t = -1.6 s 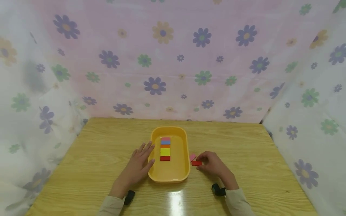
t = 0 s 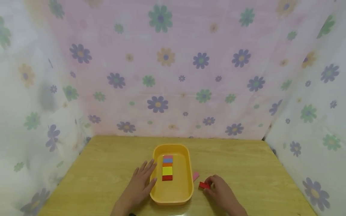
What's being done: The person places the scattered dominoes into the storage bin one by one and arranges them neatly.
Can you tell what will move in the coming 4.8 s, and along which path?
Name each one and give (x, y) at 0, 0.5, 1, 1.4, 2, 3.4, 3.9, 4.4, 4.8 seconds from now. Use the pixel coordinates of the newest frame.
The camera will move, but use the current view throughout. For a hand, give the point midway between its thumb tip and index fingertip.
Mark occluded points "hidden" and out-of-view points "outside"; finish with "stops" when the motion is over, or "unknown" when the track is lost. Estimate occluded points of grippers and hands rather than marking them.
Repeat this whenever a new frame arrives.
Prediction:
red domino: (204, 186) (205, 186) (203, 181) (201, 175) (189, 171) (168, 169) (168, 176) (168, 181) (167, 180)
right hand: (201, 188) (201, 188) (201, 179) (201, 173) (190, 168) (167, 165) (166, 172) (168, 175) (168, 175)

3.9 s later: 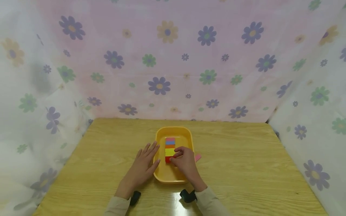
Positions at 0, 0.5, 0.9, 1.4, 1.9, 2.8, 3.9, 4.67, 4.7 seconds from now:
right hand: (168, 156) (170, 158) (170, 158) (170, 155) (174, 145) (197, 148) (193, 158) stops

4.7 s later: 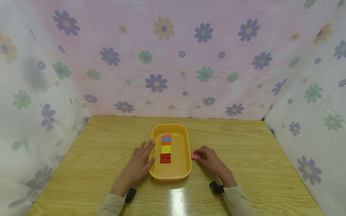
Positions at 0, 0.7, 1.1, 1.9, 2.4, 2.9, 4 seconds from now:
pink domino: (196, 156) (198, 155) (195, 154) (175, 156) (166, 154) (165, 165) (164, 165)
right hand: (191, 157) (194, 156) (191, 156) (174, 153) (165, 151) (163, 157) (168, 157)

